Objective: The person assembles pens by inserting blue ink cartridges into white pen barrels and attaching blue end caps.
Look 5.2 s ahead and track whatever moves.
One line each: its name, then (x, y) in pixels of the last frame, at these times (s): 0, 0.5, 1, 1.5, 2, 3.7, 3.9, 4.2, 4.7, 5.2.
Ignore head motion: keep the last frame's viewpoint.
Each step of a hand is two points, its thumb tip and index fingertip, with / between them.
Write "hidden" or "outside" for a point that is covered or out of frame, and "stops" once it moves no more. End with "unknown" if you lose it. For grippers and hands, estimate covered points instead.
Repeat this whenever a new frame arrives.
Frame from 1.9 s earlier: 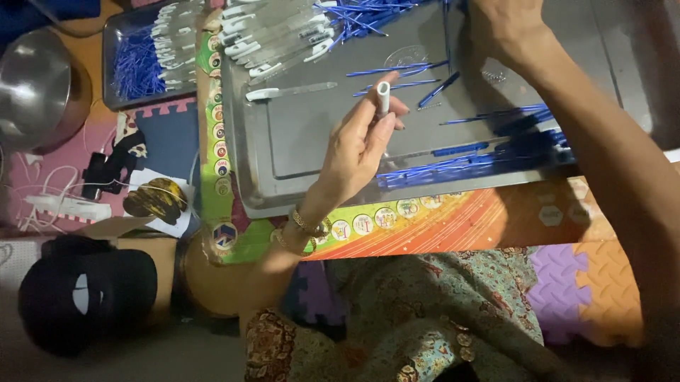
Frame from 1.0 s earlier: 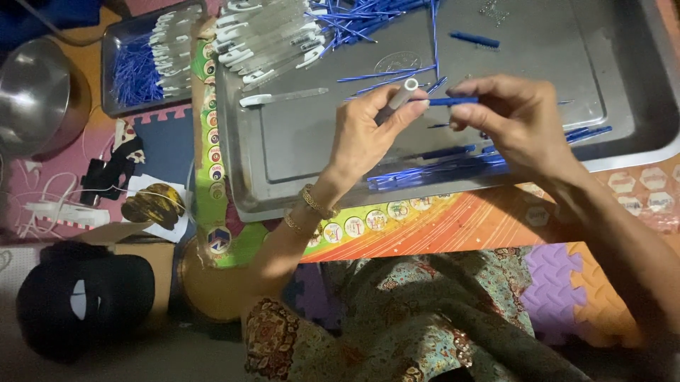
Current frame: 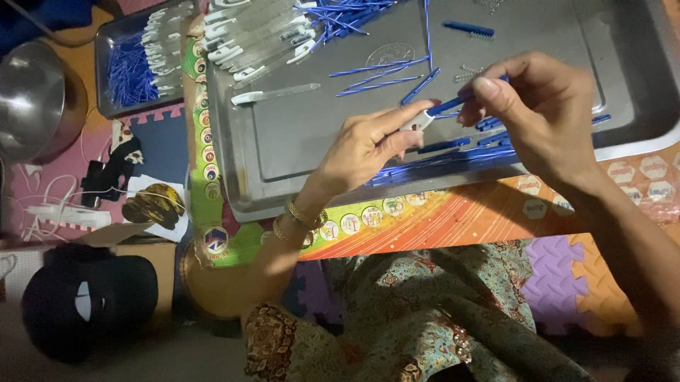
clear pen barrel with white clip: (412, 125) (412, 140) (414, 136) (411, 130) (411, 135) hidden hidden hidden hidden hidden
blue pen end cap: (463, 98) (462, 109) (459, 109) (449, 102) (438, 114) hidden hidden hidden hidden hidden
blue ink cartridge: (380, 86) (380, 86) (380, 86) (380, 86) (380, 86) (380, 86) (380, 86) (380, 86) (380, 86) (405, 102)
left hand: (415, 136)/(430, 101) (406, 151)/(423, 115) (409, 145)/(429, 114) (410, 149)/(428, 114) (410, 155)/(429, 124) (179, 246)/(171, 235) (205, 226)/(211, 227) (127, 216)/(133, 210) (357, 99)/(363, 91) (383, 103)/(377, 102)
right hand: (477, 87)/(475, 87) (458, 110)/(468, 93) (450, 109)/(459, 102) (455, 106)/(452, 89) (447, 110)/(440, 103) (465, 92)/(463, 84) (466, 95)/(462, 79) (443, 90)/(440, 81) (499, 69)/(492, 72) (476, 87)/(488, 80)

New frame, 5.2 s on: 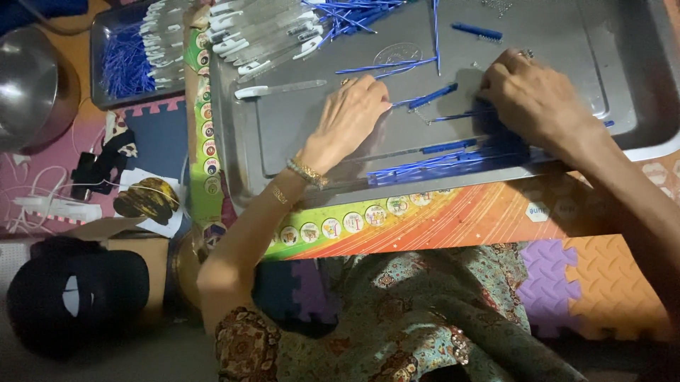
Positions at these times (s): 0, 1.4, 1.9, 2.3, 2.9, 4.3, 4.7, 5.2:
clear pen barrel with white clip: (279, 88) (279, 88) (312, 87) (349, 86) (432, 99) (420, 99) (409, 106) (394, 97)
blue ink cartridge: (409, 102) (445, 76) (466, 71) (492, 64) (541, 52) (453, 19) (456, 13) (367, 16)
blue pen end cap: (432, 95) (432, 95) (432, 95) (432, 95) (432, 95) hidden hidden (421, 81)
left hand: (387, 101)/(380, 100) (322, 54)/(318, 25) (294, 97)/(285, 90) (356, 83)/(349, 70) (421, 121)/(433, 88) (426, 119)/(434, 90) (417, 118)/(428, 95) (408, 113)/(399, 44)
right hand: (481, 88)/(493, 83) (453, 112)/(454, 100) (447, 112)/(452, 96) (453, 96)/(449, 88) (468, 96)/(465, 87) (459, 111)/(453, 35) (448, 81)/(441, 68) (450, 86)/(440, 73)

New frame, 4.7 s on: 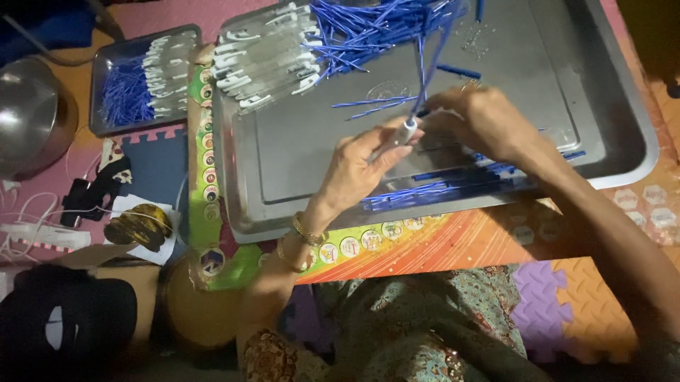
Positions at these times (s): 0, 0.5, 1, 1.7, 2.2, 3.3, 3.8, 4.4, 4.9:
clear pen barrel with white clip: (397, 139) (384, 132) (395, 146) (398, 140) (394, 131) (392, 153) (401, 158) (372, 143) (142, 265)
blue ink cartridge: (436, 62) (359, 64) (406, 69) (419, 107) hidden hidden hidden hidden hidden
blue pen end cap: hidden (409, 114) (459, 62) (431, 107) (489, 72) (441, 131) (442, 141) (387, 128) hidden
left hand: (405, 150)/(415, 130) (397, 146)/(388, 87) (407, 156)/(411, 104) (398, 154)/(405, 107) (396, 147)/(404, 108) (403, 162)/(411, 135) (409, 169)/(415, 141) (357, 160)/(368, 132) (101, 248)/(101, 239)
right hand: (432, 117)/(426, 104) (435, 119)/(426, 107) (428, 101)/(411, 60) (413, 132)/(402, 122) (478, 84)/(481, 62) (449, 136)/(443, 120) (434, 146)/(436, 132) (452, 139)/(449, 102) (472, 126)/(469, 116)

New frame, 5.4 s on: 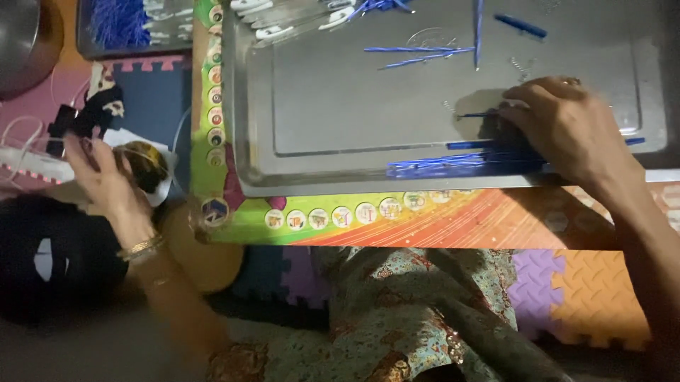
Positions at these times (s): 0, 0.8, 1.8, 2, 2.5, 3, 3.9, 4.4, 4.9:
blue ink cartridge: (427, 58) (425, 59) (453, 99) (430, 100) (441, 107) (447, 105) (455, 98) (451, 103) (464, 64)
small metal spring: hidden hidden hidden hidden (413, 79) (408, 90) (414, 90) (426, 101) (415, 77)
left hand: (99, 139)/(71, 137) (407, 71)/(410, 71) (443, 95)/(443, 92) (414, 81)/(415, 78) (406, 88)/(406, 84) (397, 89)/(407, 84) (404, 90)/(412, 88) (414, 101)/(420, 99) (404, 83)/(409, 81)
right hand: (507, 108)/(506, 99) (437, 80)/(439, 55) (466, 95)/(466, 80) (440, 103)/(449, 91) (456, 106)/(466, 104) (465, 111)/(464, 104) (473, 106)/(474, 95) (464, 109)/(463, 98) (481, 105)/(476, 97)

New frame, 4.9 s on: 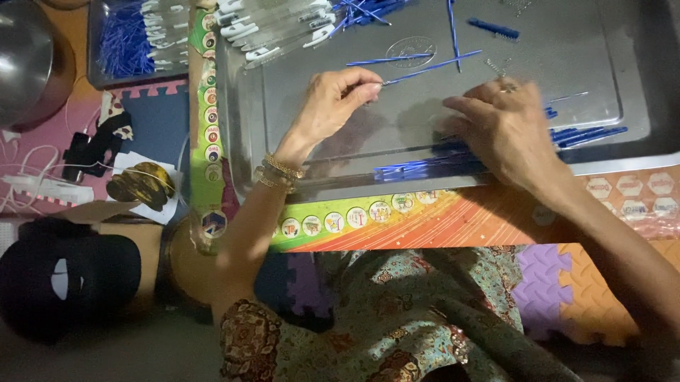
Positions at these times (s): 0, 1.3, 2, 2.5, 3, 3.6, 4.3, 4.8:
blue ink cartridge: (431, 68) (460, 77) (492, 73) (491, 74) hidden hidden hidden hidden
clear pen barrel with white clip: hidden hidden (355, 99) (388, 112) (400, 78) (396, 85) (415, 115) (416, 112)
blue pen end cap: hidden hidden hidden hidden hidden (471, 100) (482, 71) (476, 81)
small metal spring: (389, 83) (405, 99) (418, 91) (423, 99) hidden hidden hidden hidden
left hand: (379, 90)/(384, 87) (390, 99)/(388, 74) (334, 110)/(338, 98) (370, 123)/(379, 105) (402, 104)/(409, 83) (398, 113)/(406, 88) (413, 135)/(424, 97) (408, 133)/(419, 100)
right hand: (450, 104)/(445, 98) (436, 82)/(418, 89) (458, 75)/(440, 79) (446, 88)/(436, 92) (452, 127)/(447, 106) (473, 109)/(471, 85) (495, 65)/(497, 47) (479, 84)/(477, 66)

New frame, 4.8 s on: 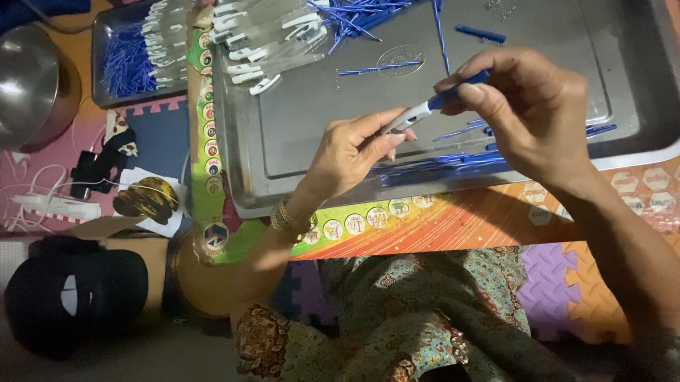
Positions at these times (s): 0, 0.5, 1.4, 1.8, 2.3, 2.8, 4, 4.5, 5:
clear pen barrel with white clip: (405, 120) (402, 119) (353, 119) (367, 126) (122, 139) hidden hidden hidden hidden
blue pen end cap: (459, 89) (447, 93) (373, 93) (378, 112) (101, 122) hidden hidden hidden hidden
blue ink cartridge: (380, 69) (380, 69) (380, 69) (380, 69) (380, 69) (380, 69) (377, 54) (374, 60) (374, 60)
blue ink cartridge: (467, 131) (467, 131) (467, 131) (467, 131) (467, 131) (467, 131) (496, 100) (526, 62) (500, 93)
small metal spring: hidden hidden hidden hidden hidden hidden hidden (352, 113) (412, 125)
left hand: (398, 141)/(407, 109) (398, 139)/(406, 107) (342, 137)/(357, 121) (356, 143)/(370, 161) (175, 154)/(176, 147) (186, 240)/(193, 217) (342, 76)/(347, 76) (344, 105)/(342, 109) (402, 131)/(416, 119)
right hand: (461, 92)/(459, 75) (443, 98)/(454, 74) (398, 114)/(385, 75) (393, 130)/(379, 109) (462, 96)/(451, 74) (511, 151)/(507, 112) (492, 90)/(495, 70) (488, 97)/(485, 96) (455, 116)/(462, 107)

